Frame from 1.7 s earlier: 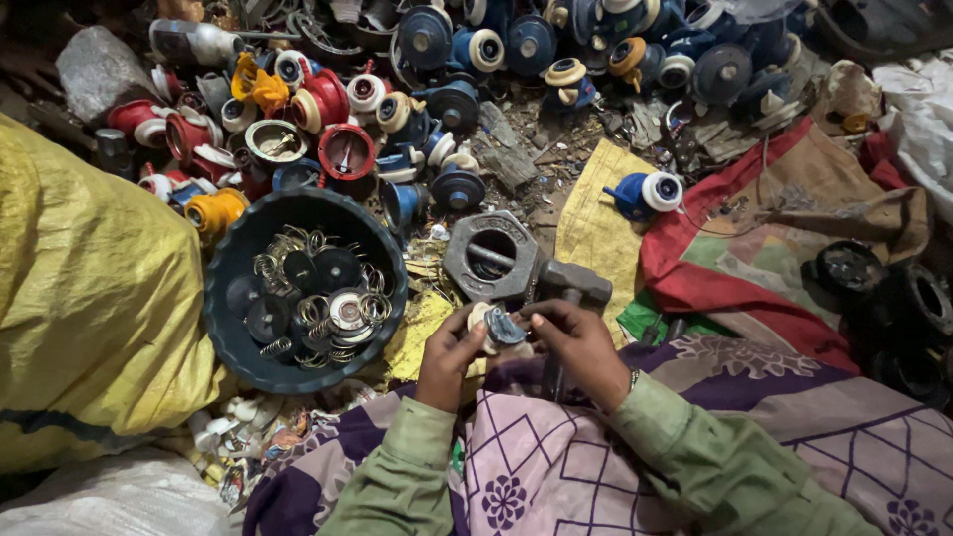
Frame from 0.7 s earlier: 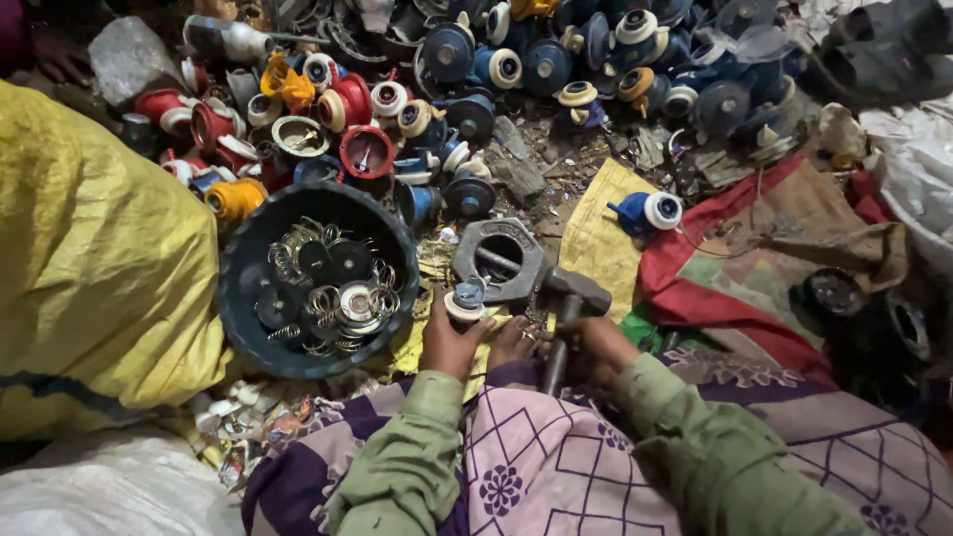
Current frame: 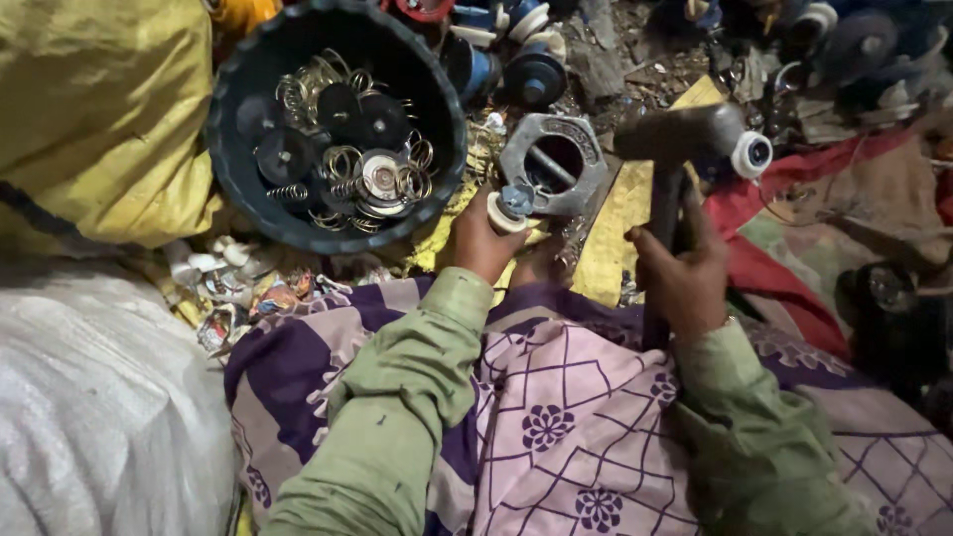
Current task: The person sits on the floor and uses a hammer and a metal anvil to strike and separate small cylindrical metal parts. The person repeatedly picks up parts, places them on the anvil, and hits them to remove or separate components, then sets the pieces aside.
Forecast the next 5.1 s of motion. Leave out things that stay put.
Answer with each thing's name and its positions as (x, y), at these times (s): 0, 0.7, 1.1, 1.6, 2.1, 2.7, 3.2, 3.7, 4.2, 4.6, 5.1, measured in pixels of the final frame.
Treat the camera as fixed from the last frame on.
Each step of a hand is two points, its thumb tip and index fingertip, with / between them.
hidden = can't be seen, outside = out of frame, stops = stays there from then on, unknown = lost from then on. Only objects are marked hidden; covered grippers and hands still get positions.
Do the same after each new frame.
steel hammer with dark handle: (670, 179) (599, 209) (572, 220) (569, 215) (564, 202) (558, 205) (558, 198) (594, 228) (545, 227) (564, 217) (588, 212)
blue-grey cylindrical metal part with cream ring: (512, 207) (511, 212) (509, 217) (509, 219) (507, 219) (507, 220) (506, 218) (515, 220) (501, 225) (504, 217) (512, 216)
left hand: (530, 233)/(496, 187) (530, 235)/(504, 201) (529, 235)/(506, 211) (524, 228)/(508, 212) (526, 229)/(500, 200) (527, 232)/(504, 205) (521, 241)/(493, 210) (529, 236)/(505, 205) (534, 241)/(502, 198) (522, 226)/(498, 207) (523, 227)/(503, 208)
right hand: (637, 236)/(666, 189) (596, 265)/(610, 239) (586, 267)/(590, 219) (580, 270)/(580, 210) (579, 267)/(582, 200) (581, 267)/(581, 207) (576, 263)/(579, 200) (593, 275)/(605, 262) (573, 277)/(560, 219) (574, 273)/(574, 214) (587, 277)/(604, 217)

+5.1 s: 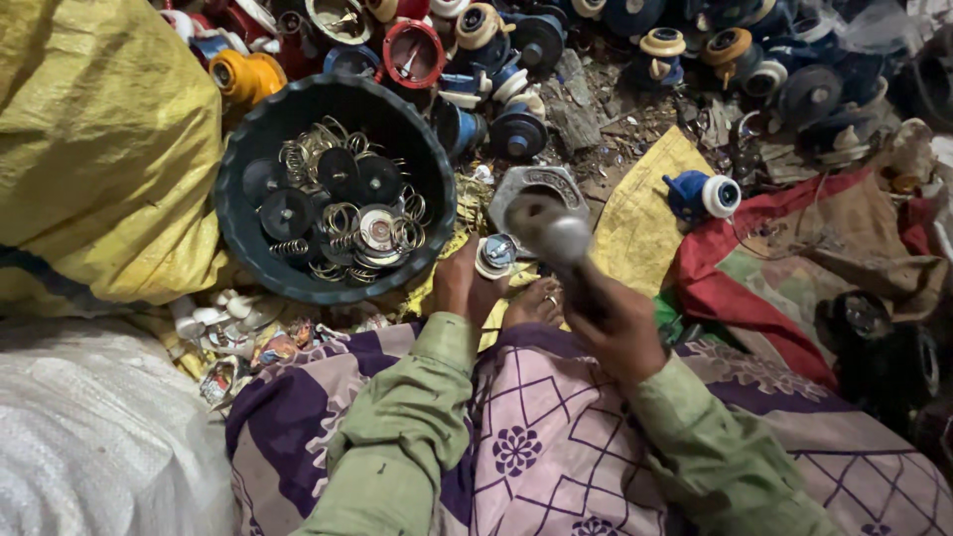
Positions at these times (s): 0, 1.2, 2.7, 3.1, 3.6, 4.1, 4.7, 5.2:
steel hammer with dark handle: (563, 250) (581, 228) (587, 231) (536, 257) (621, 239) (637, 243) stops
blue-grey cylindrical metal part with cream ring: (496, 256) (498, 261) (489, 263) (479, 271) (493, 269) (540, 300) (546, 304) (529, 305)
left hand: (507, 266)/(487, 249) (518, 284)/(480, 234) (510, 281)/(485, 249) (503, 273)/(476, 250) (524, 292)/(495, 244) (568, 336)/(555, 272) (555, 322)/(560, 268) (538, 340)/(551, 299)
right hand: (568, 311)/(578, 254) (578, 287)/(598, 232) (592, 292)/(609, 242) (557, 311)/(548, 248) (613, 287)/(631, 237) (571, 270)/(568, 292) (573, 269)/(556, 292) (568, 308)/(573, 306)

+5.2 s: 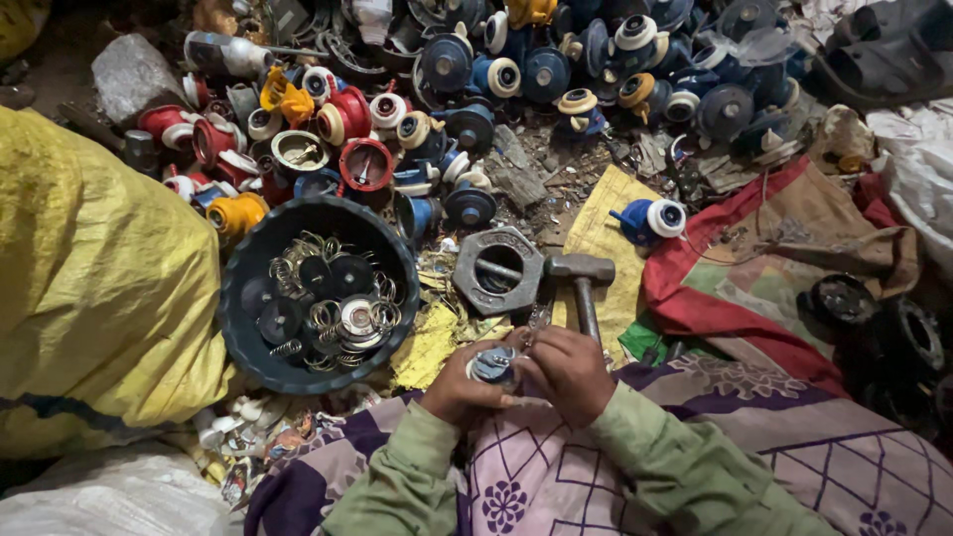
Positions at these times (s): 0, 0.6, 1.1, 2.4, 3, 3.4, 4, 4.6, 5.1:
steel hammer with dark handle: (582, 287) (582, 287) (582, 287) (582, 290) (580, 302) (580, 305) (593, 304) (504, 324) (544, 287)
blue-grey cylindrical metal part with cream ring: (493, 365) (508, 363) (490, 350) (465, 325) (467, 322) (472, 322) (477, 325) (474, 333) (470, 328)
left hand: (508, 397)/(517, 354) (515, 375)/(511, 331) (519, 377)/(507, 331) (488, 339)/(456, 315) (488, 342)/(450, 310) (482, 341)/(460, 305) (493, 343)/(462, 311) (501, 338)/(484, 310) (497, 344)/(460, 324)
right hand: (522, 362)/(533, 358) (524, 319)/(528, 369) (524, 335)/(532, 344) (566, 324)/(603, 304) (567, 310)/(568, 319) (564, 313)/(564, 322) (576, 302)/(569, 309) (540, 378)/(515, 309) (560, 340)/(559, 275)

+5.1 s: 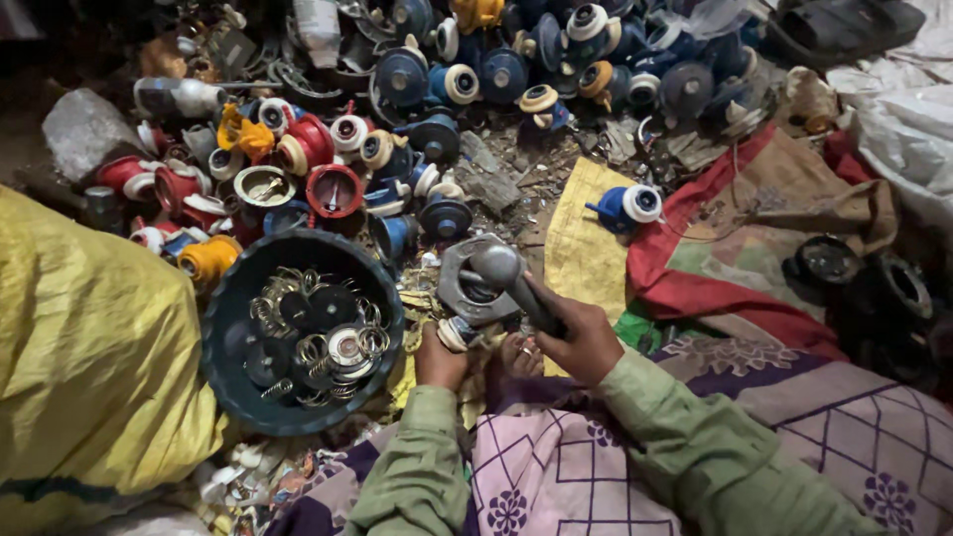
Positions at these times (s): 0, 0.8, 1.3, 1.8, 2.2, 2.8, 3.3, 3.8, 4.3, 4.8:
steel hammer with dark handle: (515, 286) (491, 308) (480, 318) (487, 307) (486, 313) (492, 303) (576, 293) (579, 290) (578, 285) (569, 265)
blue-grey cylindrical metal part with cream ring: (456, 333) (459, 326) (449, 325) (459, 328) (457, 328) (456, 328) (445, 324) (462, 318) stops
left hand: (485, 346)/(446, 331) (484, 346)/(462, 321) (478, 335)/(454, 319) (479, 343)/(450, 325) (479, 342)/(450, 325) (478, 347)/(450, 318) (467, 347)/(432, 295) (460, 335)/(442, 309) (449, 337)/(443, 323) (452, 333)/(461, 343)
right hand: (540, 335)/(531, 272) (531, 354)/(505, 297) (524, 363)/(495, 307) (525, 358)/(501, 301) (523, 362)/(497, 305) (526, 349)/(511, 295) (567, 293)/(570, 303) (567, 293)/(566, 299) (565, 291)/(564, 296) (559, 309)/(572, 263)

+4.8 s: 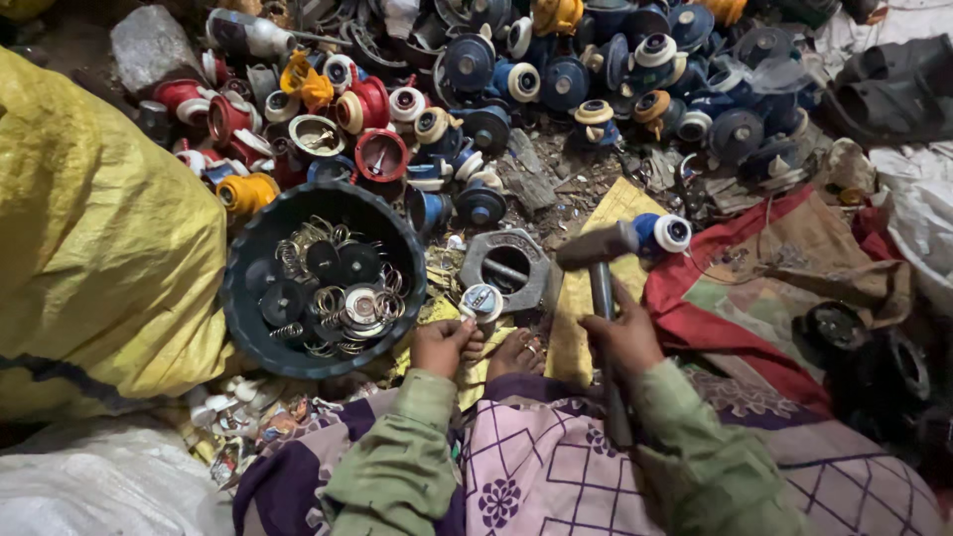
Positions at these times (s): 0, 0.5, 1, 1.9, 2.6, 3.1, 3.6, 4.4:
steel hammer with dark handle: (600, 280) (516, 300) (503, 300) (547, 285) (608, 276) (572, 272) (534, 290) (577, 262)
right hand: (584, 319)/(603, 278) (545, 351)/(533, 291) (535, 352)/(524, 290) (562, 345)/(570, 318) (565, 330)/(577, 293) (570, 338)/(582, 307) (544, 347)/(550, 288) (570, 332)/(579, 313)

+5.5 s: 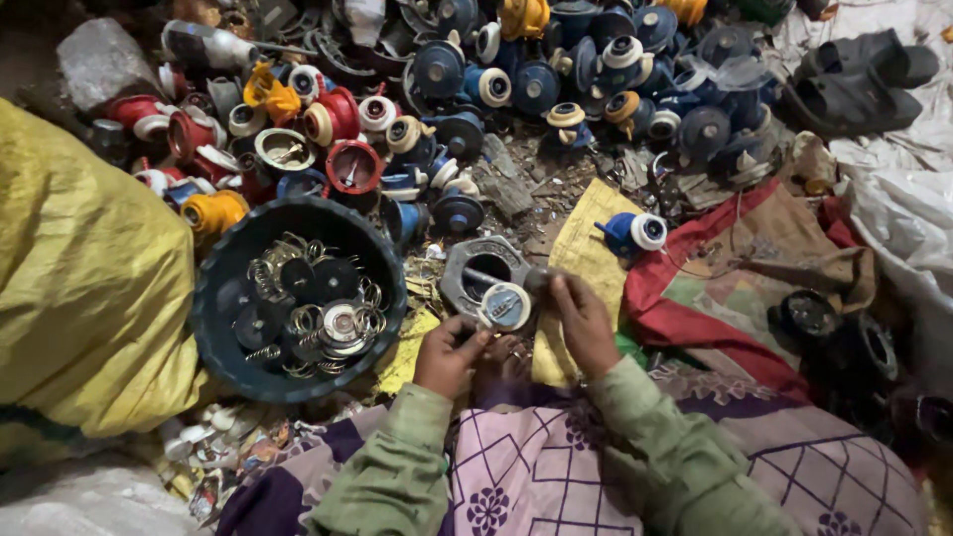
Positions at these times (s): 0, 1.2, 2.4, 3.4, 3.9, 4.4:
blue-grey cylindrical metal part with cream ring: (505, 307) (543, 325) (541, 329) (522, 330) (526, 316) (526, 326)
left hand: (487, 337)/(489, 336) (535, 357)/(519, 360) (532, 351)/(526, 364) (349, 468)/(333, 457) outside outside
right hand: (555, 288)/(546, 277) (553, 295)/(532, 300) (549, 296)/(526, 305) (530, 301)/(503, 305) (528, 291)/(505, 286) (528, 292)/(505, 283)

